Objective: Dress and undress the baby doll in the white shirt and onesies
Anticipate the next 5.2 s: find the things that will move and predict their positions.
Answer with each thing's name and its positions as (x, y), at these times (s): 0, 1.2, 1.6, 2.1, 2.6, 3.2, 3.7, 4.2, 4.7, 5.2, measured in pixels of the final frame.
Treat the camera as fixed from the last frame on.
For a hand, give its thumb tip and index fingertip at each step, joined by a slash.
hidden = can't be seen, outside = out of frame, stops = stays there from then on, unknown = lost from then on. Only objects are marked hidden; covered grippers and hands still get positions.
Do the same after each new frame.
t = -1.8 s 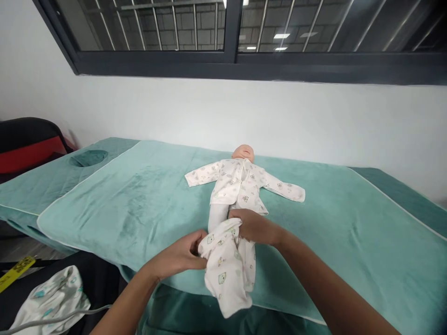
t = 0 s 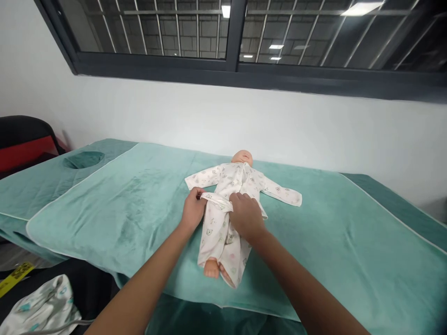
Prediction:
white patterned baby pants: (223, 233) (226, 241) (226, 241) (226, 241) (227, 246) (226, 249) (230, 238) (233, 237) (234, 232) (234, 221)
left hand: (207, 201)/(208, 197) (197, 183)/(198, 184) (218, 175)/(223, 169) (213, 173)/(216, 172) (219, 214)/(225, 209) (217, 220)/(217, 217) (222, 190)/(218, 194) (220, 193)/(220, 193) (223, 183)/(221, 187) (226, 170)/(222, 174)
right hand: (236, 209)/(232, 207) (291, 205)/(289, 197) (263, 182)/(257, 175) (258, 188)/(258, 190) (238, 223)/(242, 215) (237, 227)/(239, 219) (254, 210)/(255, 214) (260, 207)/(263, 216) (258, 191)/(257, 191) (255, 176)/(260, 182)

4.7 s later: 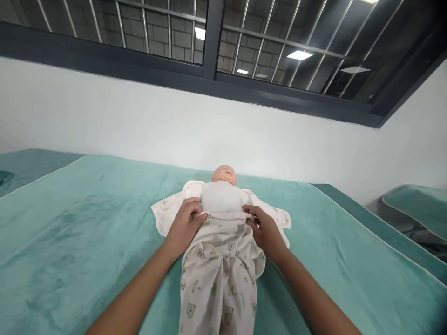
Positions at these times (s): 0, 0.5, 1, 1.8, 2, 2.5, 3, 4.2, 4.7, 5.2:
white patterned baby pants: (220, 274) (218, 255) (219, 254) (216, 254) (215, 254) (221, 249) (223, 250) (223, 250) (219, 252) (219, 252)
left hand: (206, 214)/(202, 218) (208, 192)/(203, 198) (207, 214)/(208, 218) unknown
right hand: (248, 218)/(247, 218) (242, 198)/(248, 204) (245, 209)/(246, 218) (251, 227)/(240, 217) (249, 222)/(240, 215) (246, 214)/(243, 207) (243, 207)/(241, 201) (245, 208)/(244, 203) (246, 204)/(244, 200) (243, 194)/(238, 191)

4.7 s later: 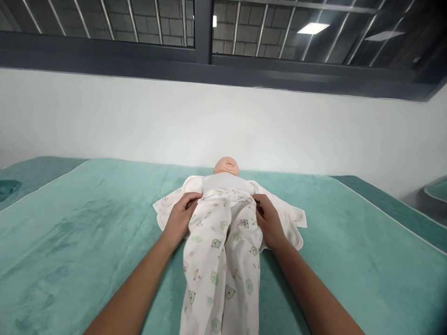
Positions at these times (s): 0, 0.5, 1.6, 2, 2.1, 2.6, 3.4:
white patterned baby pants: (223, 259) (225, 260) (225, 241) (222, 240) (221, 241) (222, 245) (229, 240)
left hand: (203, 201)/(205, 198) (216, 196)/(214, 194) (217, 182)/(210, 190) (208, 180)/(206, 182) (208, 181)/(208, 181) (208, 189)/(215, 180) (211, 216)/(218, 209)
right hand: (252, 207)/(249, 201) (247, 194)/(243, 190) (231, 178)/(230, 183) (231, 177)/(236, 178) (233, 179)/(236, 178) (240, 182)/(234, 181) (252, 212)/(246, 211)

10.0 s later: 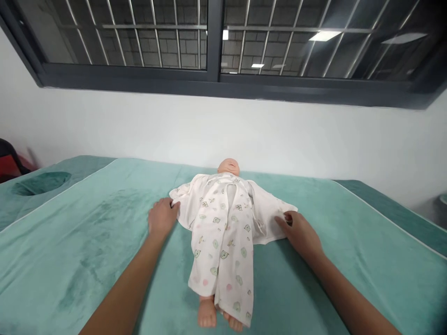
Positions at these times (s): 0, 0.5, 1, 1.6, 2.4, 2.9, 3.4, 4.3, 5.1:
white patterned baby pants: (223, 247) (223, 247) (223, 247) (223, 258) (220, 255) (218, 260) (222, 263) stops
left hand: (178, 203)/(174, 206) (216, 196)/(215, 203) (195, 271)/(204, 261) (195, 305)/(200, 304) (224, 322)/(232, 294) (226, 318)/(236, 309) (220, 196)/(222, 196) (222, 172)/(219, 174) (228, 172)/(230, 174)
right hand: (279, 217)/(284, 219) (287, 209)/(287, 215) (238, 246)/(238, 251) (215, 293)/(211, 300) (257, 316)/(248, 299) outside (256, 194)/(257, 197) (232, 175)/(237, 181) (231, 173)/(231, 177)

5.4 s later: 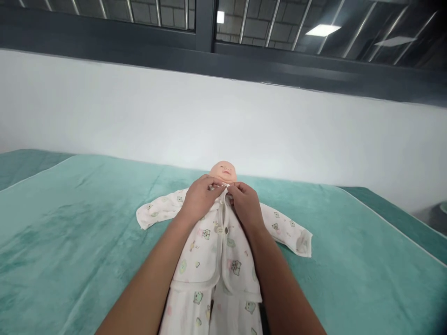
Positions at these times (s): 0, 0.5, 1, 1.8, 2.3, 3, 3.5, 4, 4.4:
left hand: (223, 187)/(226, 187) (225, 185)/(225, 186) (223, 184)/(222, 187) (220, 187)/(224, 184) (215, 204)/(222, 205) (220, 206)/(222, 207) stops
right hand: (232, 188)/(229, 193) (230, 186)/(227, 188) (230, 187)/(227, 188) (229, 197)/(223, 199) (225, 211)/(233, 216) (227, 202)/(227, 211) (227, 209)/(228, 207) (227, 215)/(227, 207) (225, 218)/(228, 207)

